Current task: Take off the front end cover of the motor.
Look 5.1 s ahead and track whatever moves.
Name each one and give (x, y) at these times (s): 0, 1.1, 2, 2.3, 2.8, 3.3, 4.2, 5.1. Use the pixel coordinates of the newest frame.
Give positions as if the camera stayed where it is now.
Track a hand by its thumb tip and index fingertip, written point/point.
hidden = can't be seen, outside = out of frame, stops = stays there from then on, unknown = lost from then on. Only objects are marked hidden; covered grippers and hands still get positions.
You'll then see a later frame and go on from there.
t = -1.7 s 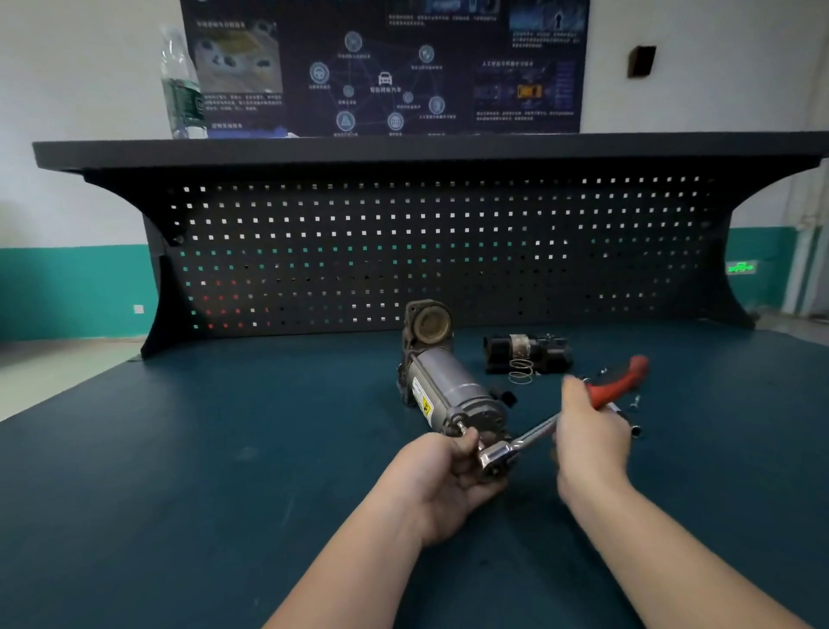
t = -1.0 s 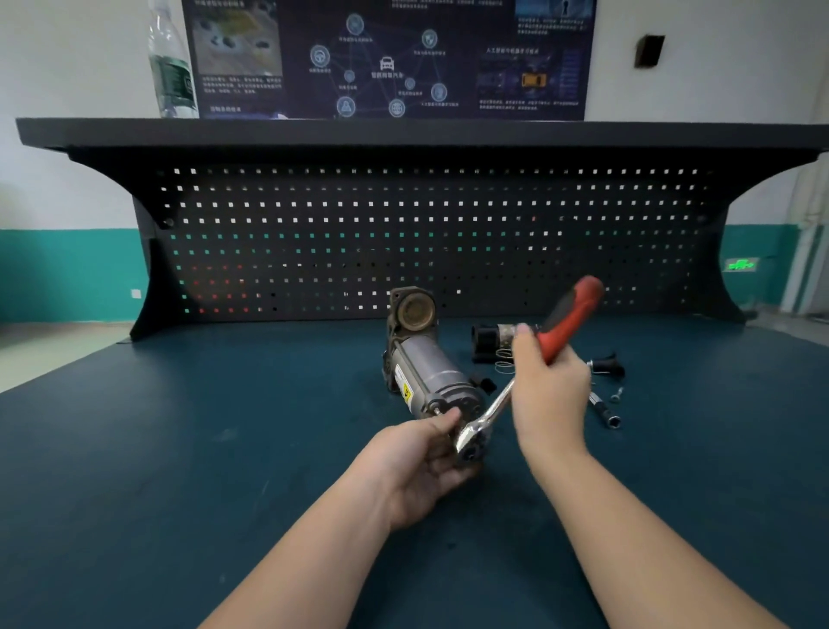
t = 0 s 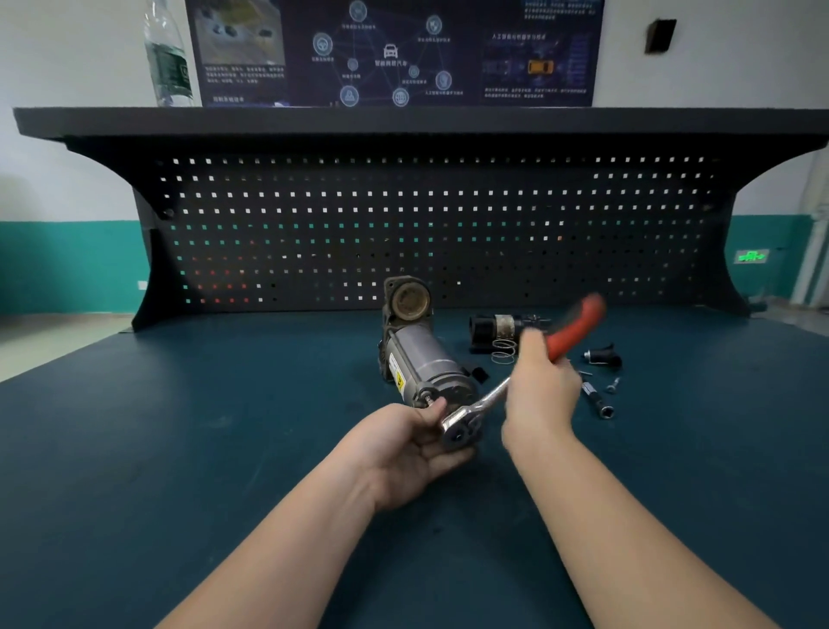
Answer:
red-handled ratchet wrench: (525, 367) (494, 342) (548, 330) (561, 343) (560, 371) (562, 358) (566, 355) (530, 346)
round grey motor end cover: (449, 394) (449, 394) (478, 377) stops
left hand: (456, 409)/(470, 417) (459, 414)/(470, 414) (503, 395)/(508, 396) (512, 392)/(511, 405) (506, 399)/(516, 403) (512, 394)/(519, 403) (513, 393)/(520, 401) (508, 400)/(517, 401)
right hand: (528, 330)/(517, 350) (467, 307)/(466, 337) (534, 286)/(532, 314) (552, 300)/(549, 329) (552, 329)/(557, 361) (551, 325)/(556, 352) (554, 321)/(557, 351) (497, 323)/(510, 355)

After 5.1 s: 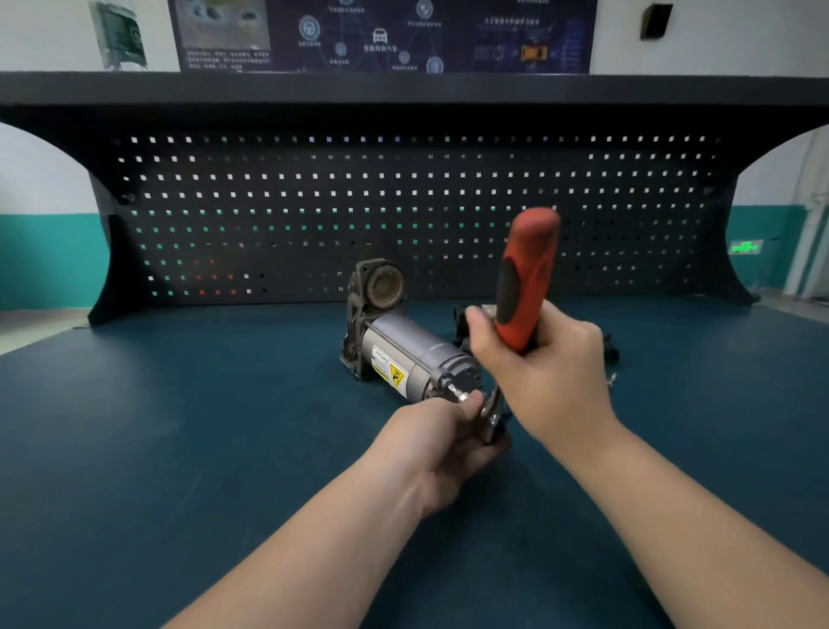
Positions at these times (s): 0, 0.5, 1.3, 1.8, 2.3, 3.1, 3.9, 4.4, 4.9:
red-handled ratchet wrench: (513, 337) (519, 326) (557, 343) (553, 334) (512, 324) (554, 314) (645, 354) (675, 350) (693, 361)
long thin steel bolt: hidden hidden hidden hidden hidden hidden (482, 437) (547, 398) (549, 385)
left hand: (490, 401)/(501, 401) (497, 403)/(506, 406) (493, 405)/(502, 402) (495, 399)/(505, 405) (485, 403)/(491, 401) (481, 381)/(493, 396) (562, 488)/(588, 517) (587, 479)/(619, 510) (573, 376)/(570, 390)
right hand: (471, 310)/(489, 349) (486, 302)/(518, 348) (550, 303)/(545, 339) (541, 295)/(540, 332) (499, 291)/(509, 335) (527, 280)/(529, 331) (644, 325)/(630, 342) (682, 315)/(642, 352) (695, 336)/(657, 362)

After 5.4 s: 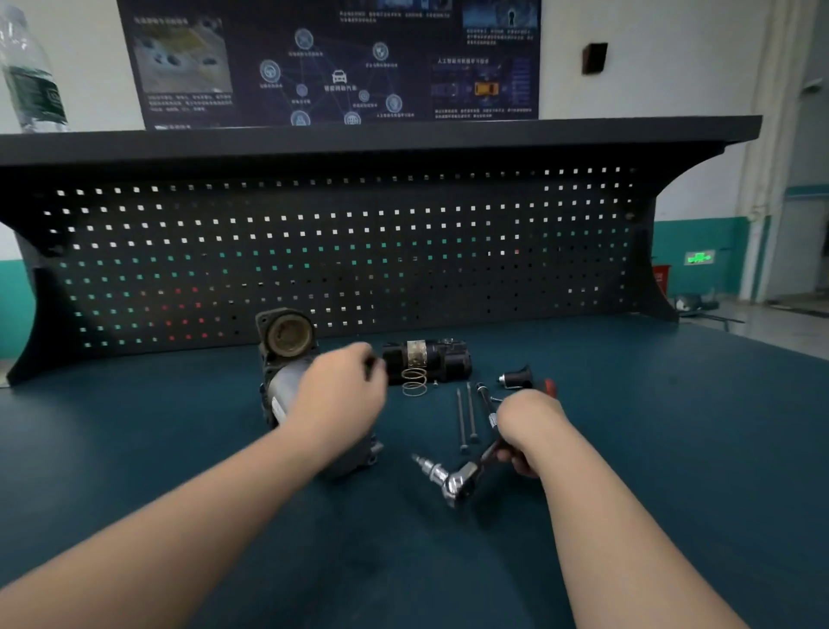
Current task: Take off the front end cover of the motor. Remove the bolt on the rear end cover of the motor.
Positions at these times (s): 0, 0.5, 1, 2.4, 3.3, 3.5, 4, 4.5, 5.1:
silver motor with yellow warning label: (288, 386) (311, 405) (228, 467) (239, 447) (239, 469) (229, 467) (231, 459) stops
red-handled ratchet wrench: (505, 438) (491, 465) (395, 483) stops
round grey motor end cover: (354, 457) (345, 445) (353, 477) (344, 442) (335, 470) (330, 472) (332, 459) (335, 449) (337, 455)
left hand: (378, 353)/(374, 368) (323, 361)/(346, 382) (320, 447)/(293, 437) (301, 482)/(312, 432) (270, 525)/(296, 431) (265, 520)/(294, 428) (268, 512)/(295, 422) (270, 500)/(294, 421) (270, 505)/(296, 418)
right hand: (506, 424)/(514, 431) (506, 453)/(512, 474) (326, 382)/(379, 418) (295, 500)/(308, 411) (290, 460)/(319, 437) (290, 459)/(313, 435) (266, 555)/(326, 386) (306, 516)/(313, 388) (305, 522)/(335, 390)

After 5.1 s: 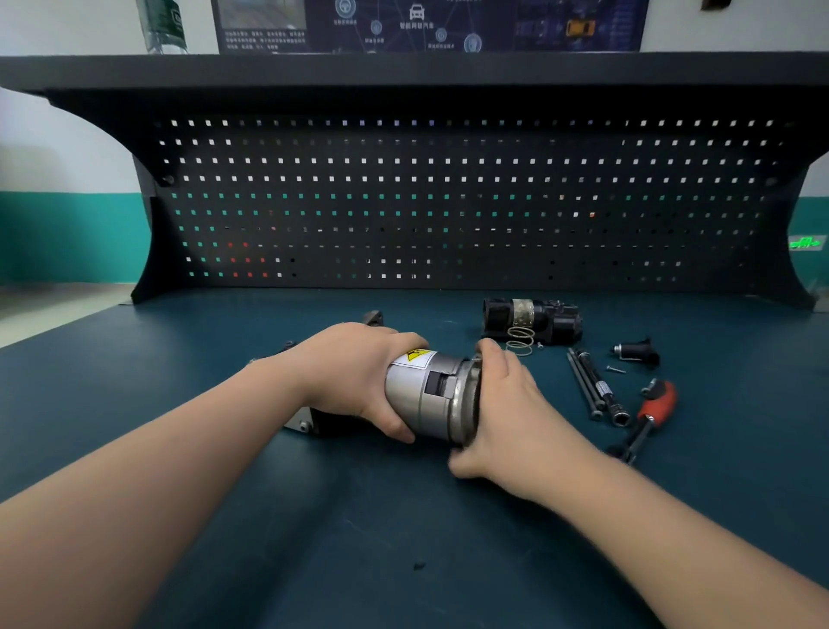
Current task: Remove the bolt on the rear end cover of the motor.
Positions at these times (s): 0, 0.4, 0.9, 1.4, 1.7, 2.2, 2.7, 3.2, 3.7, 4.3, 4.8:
silver motor with yellow warning label: (381, 389) (383, 386) (381, 387) (376, 386) (364, 382) (374, 385) (454, 384) (453, 382) (427, 385) (417, 386) (402, 372)
red-handled ratchet wrench: (641, 431) (641, 431) (641, 431) (641, 431) (641, 431) (641, 431) (641, 431) (674, 426) (462, 312) (441, 342) hidden
round grey motor end cover: (468, 402) (544, 340) (539, 357) hidden hidden hidden hidden (550, 356) hidden hidden hidden
left hand: (415, 440)/(430, 361) (416, 438)/(430, 360) (415, 438)/(429, 358) (419, 435)/(416, 337) (336, 411)/(265, 331) (344, 395)/(263, 401) (408, 399)/(398, 345) (396, 402)/(392, 349) (379, 377)/(397, 358) (312, 348)/(327, 363) (444, 414)/(469, 426)
right hand: (441, 461)/(469, 337) (536, 308)/(523, 320) (556, 355)/(541, 358) (365, 341)/(410, 363) (355, 433)/(399, 367) (391, 422)/(386, 354) (510, 365)/(545, 335) (635, 414)/(640, 436) (489, 333)/(501, 311) (502, 329)/(520, 306) (460, 333)/(497, 308)

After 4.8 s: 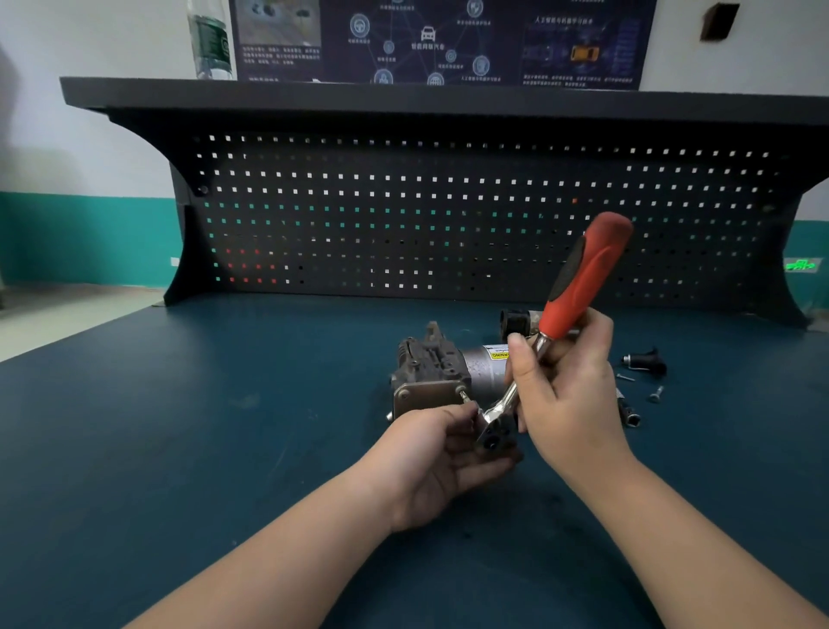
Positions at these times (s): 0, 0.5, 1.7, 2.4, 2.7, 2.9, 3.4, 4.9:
silver motor with yellow warning label: (456, 374) (456, 374) (456, 374) (473, 376) (468, 369) stops
red-handled ratchet wrench: (544, 340) (505, 347) (500, 327) (599, 333) (616, 322) (610, 319) (585, 325) (574, 334)
left hand: (484, 407)/(505, 418) (458, 402)/(479, 391) (452, 389)/(477, 388) (429, 377)/(430, 353) (469, 381)/(473, 422) (517, 395)/(525, 414) (504, 400)/(516, 413) (505, 398)/(512, 411)
right hand: (509, 336)/(544, 315) (470, 350)/(509, 332) (492, 321)/(511, 310) (551, 322)/(568, 323) (536, 315)/(559, 322) (534, 315)/(558, 317) (567, 293)/(557, 320) (541, 314)/(551, 340)

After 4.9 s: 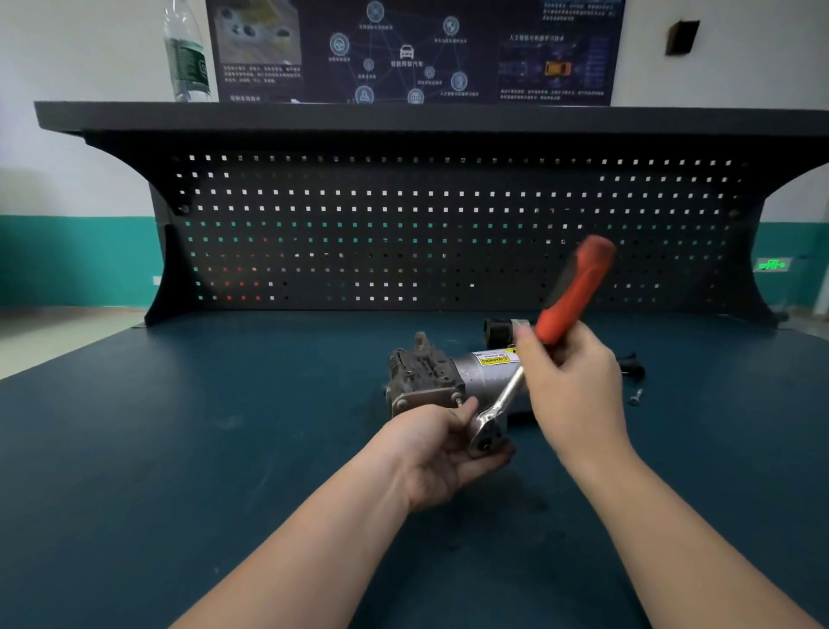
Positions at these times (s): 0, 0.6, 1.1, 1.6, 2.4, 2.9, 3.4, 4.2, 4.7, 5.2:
red-handled ratchet wrench: (539, 345) (528, 355) (535, 341) (559, 354) (520, 336) (499, 332) (528, 335) (507, 344) (528, 359) (548, 361)
left hand: (487, 408)/(494, 421) (483, 415)/(491, 422) (493, 407)/(499, 427) (493, 413)/(495, 432) (487, 418)/(496, 421) (485, 417)/(499, 414) (491, 406)/(500, 427) (490, 413)/(500, 421) (500, 422)/(502, 439) (497, 416)/(496, 431)
right hand: (517, 325)/(528, 350) (494, 335)/(510, 339) (497, 318)/(520, 333) (531, 330)/(541, 351) (493, 311)/(505, 330) (467, 311)/(484, 327) (503, 304)/(513, 324) (477, 323)/(491, 341) (498, 337)/(510, 357) (525, 340)/(539, 372)

